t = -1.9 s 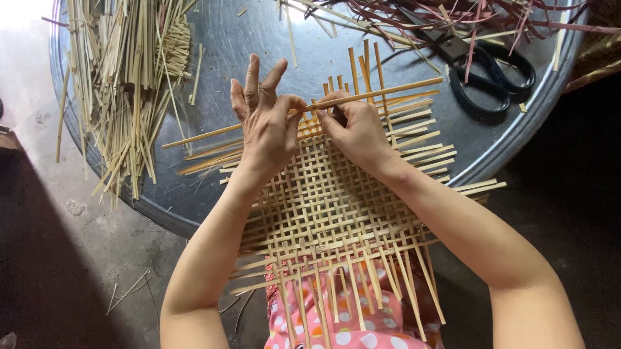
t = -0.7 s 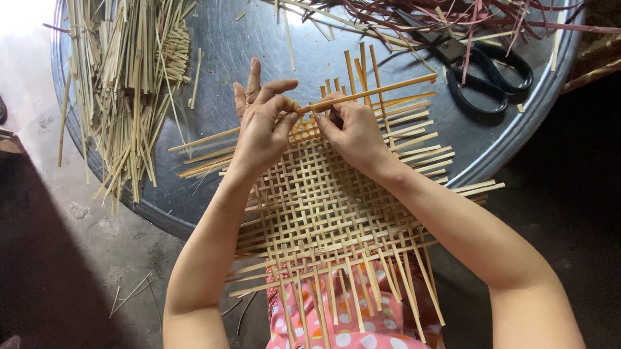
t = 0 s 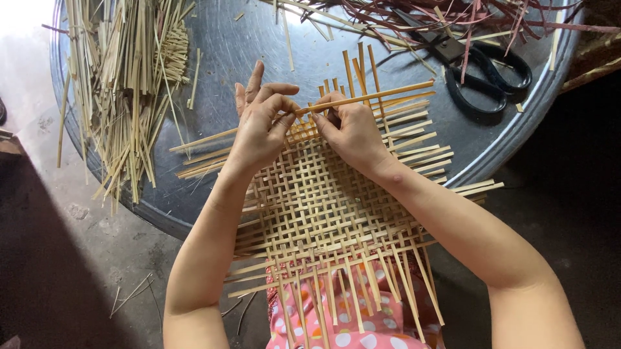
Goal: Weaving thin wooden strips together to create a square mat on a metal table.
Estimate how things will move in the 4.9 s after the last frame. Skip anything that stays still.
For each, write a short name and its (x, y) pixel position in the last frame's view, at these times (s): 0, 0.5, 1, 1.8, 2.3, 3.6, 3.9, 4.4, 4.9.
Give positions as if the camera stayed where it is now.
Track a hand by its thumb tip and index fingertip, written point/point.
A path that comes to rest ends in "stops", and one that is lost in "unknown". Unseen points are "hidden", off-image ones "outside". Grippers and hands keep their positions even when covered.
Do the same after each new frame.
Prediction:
left hand: (296, 113)/(297, 119) (294, 112)/(296, 117) (300, 116)/(304, 113) (296, 111)/(300, 109) (298, 116)/(303, 111) (306, 112)/(306, 109) (310, 115)/(305, 115) (305, 113)/(303, 118) (311, 112)/(308, 117)

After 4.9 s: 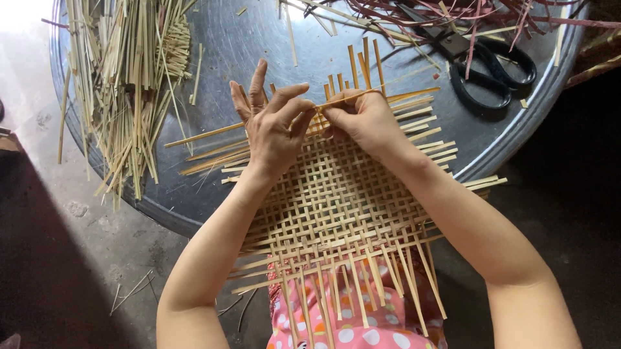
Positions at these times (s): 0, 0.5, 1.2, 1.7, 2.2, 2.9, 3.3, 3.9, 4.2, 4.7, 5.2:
long orange bamboo strip: (307, 109) (308, 105) (307, 105) (307, 108) (308, 108) (306, 105) (305, 107) (298, 103) (297, 108) (317, 101) (317, 100)
left hand: (316, 107)/(313, 112) (321, 113)/(319, 99) (320, 109)/(322, 108) (317, 109)/(316, 112) (317, 114)/(317, 113) (298, 111)/(298, 99) (310, 102)/(300, 104) (248, 121)/(232, 105) (314, 201)/(306, 155) (316, 199)/(310, 157) (310, 101)/(309, 89)
right hand: (322, 110)/(321, 113) (342, 99)/(348, 94) (346, 92)/(343, 96) (357, 96)/(345, 104) (358, 98)/(345, 105) (357, 95)/(347, 98) (358, 96)/(346, 99) (365, 101)/(345, 98) (357, 99)/(345, 106) (372, 87)/(365, 93) (376, 89)/(362, 90)

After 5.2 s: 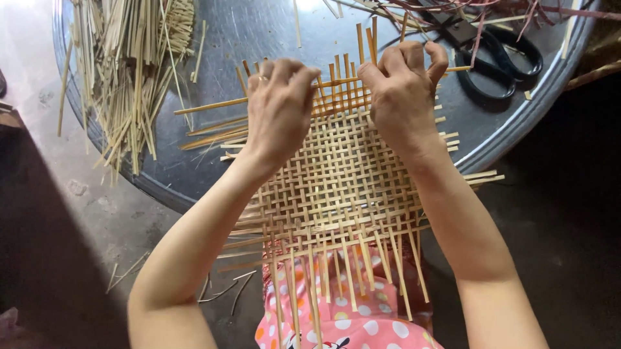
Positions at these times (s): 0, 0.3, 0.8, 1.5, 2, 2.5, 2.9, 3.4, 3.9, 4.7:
long orange bamboo strip: (321, 84) (319, 85) (318, 90) (322, 90) (322, 89) (319, 90) (318, 92) stops
left hand: (313, 85)/(313, 73) (295, 102)/(287, 85) (314, 120)/(300, 90) (313, 115)/(300, 93) (321, 98)/(340, 82) (327, 94)/(335, 77) (327, 91)/(330, 92) (331, 93)/(332, 92) (323, 97)/(328, 98) (324, 95)/(327, 94)
right hand: (381, 76)/(366, 77) (381, 81)/(363, 78) (377, 87)/(356, 88) (376, 83)/(354, 87) (361, 78)/(351, 86) (352, 76)/(348, 84) (365, 89)/(365, 96) (352, 122)/(334, 98) (341, 103)/(334, 46) (333, 98)/(331, 85)

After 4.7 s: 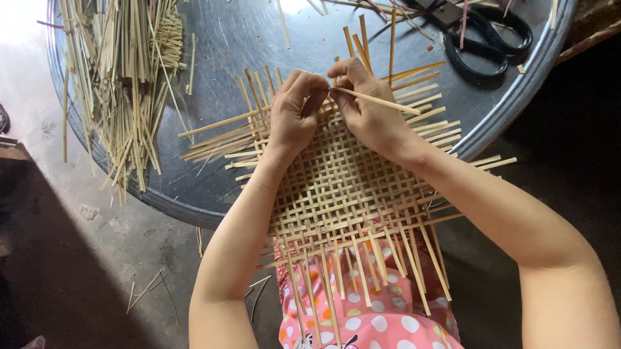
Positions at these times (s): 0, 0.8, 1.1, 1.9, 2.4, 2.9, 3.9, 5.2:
right hand: (333, 93)/(330, 80) (348, 99)/(345, 73) (356, 96)/(351, 74) (356, 77)/(362, 77) (374, 74)/(378, 60) (364, 67)/(375, 55) (358, 66)/(368, 45) (380, 89)/(395, 91)

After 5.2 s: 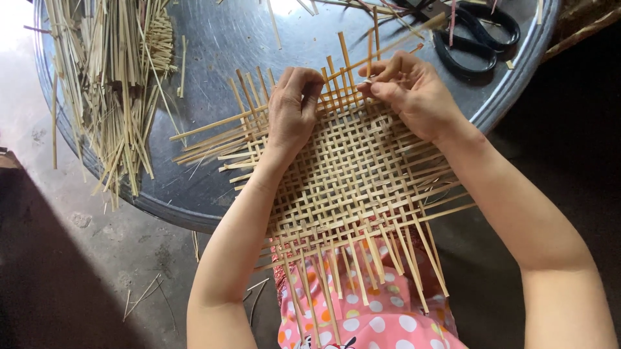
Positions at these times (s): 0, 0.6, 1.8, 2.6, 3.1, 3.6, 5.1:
left hand: (318, 83)/(321, 84) (321, 91)/(326, 90) (324, 89)/(326, 87) (324, 87)/(326, 86) (323, 86)/(325, 86) (323, 85)/(325, 77) (330, 109)/(325, 86)
right hand: (373, 86)/(388, 88) (424, 57)/(449, 29) (391, 61)/(384, 43) (387, 40)/(391, 53) (385, 34)/(399, 57) (399, 56)/(386, 37) (397, 68)/(402, 71)

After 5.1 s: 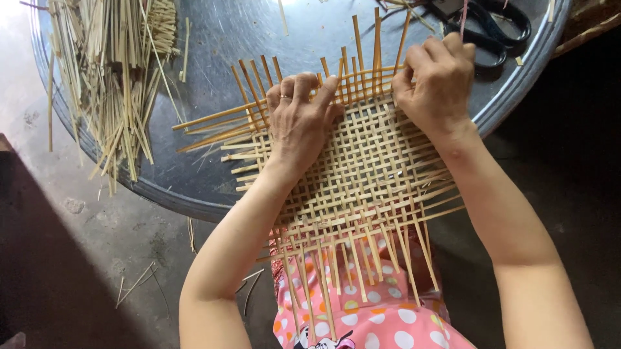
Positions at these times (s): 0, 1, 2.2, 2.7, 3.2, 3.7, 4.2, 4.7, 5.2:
woven bamboo mat: (331, 165) (328, 171) (330, 174) (324, 170) (323, 173) (323, 174) (313, 175) (305, 172) (300, 174)
long orange bamboo strip: (318, 82) (313, 86) (315, 91) (310, 88) (310, 84) (313, 83) (276, 98) (246, 121) (231, 135)
left hand: (338, 106)/(334, 83) (309, 127)/(296, 94) (319, 114)/(297, 97) (252, 103)/(258, 94) (245, 95)/(235, 73) (242, 73)/(209, 41) (207, 103)/(208, 98) (174, 140)/(160, 97) (204, 191)/(211, 184)
right hand: (410, 68)/(415, 72) (333, 116)/(340, 81) (340, 95)/(346, 82) (354, 90)/(345, 78) (362, 97)/(348, 79) (428, 62)/(444, 28) (329, 235)/(321, 182) (355, 219)/(325, 175) (352, 227)/(318, 196)

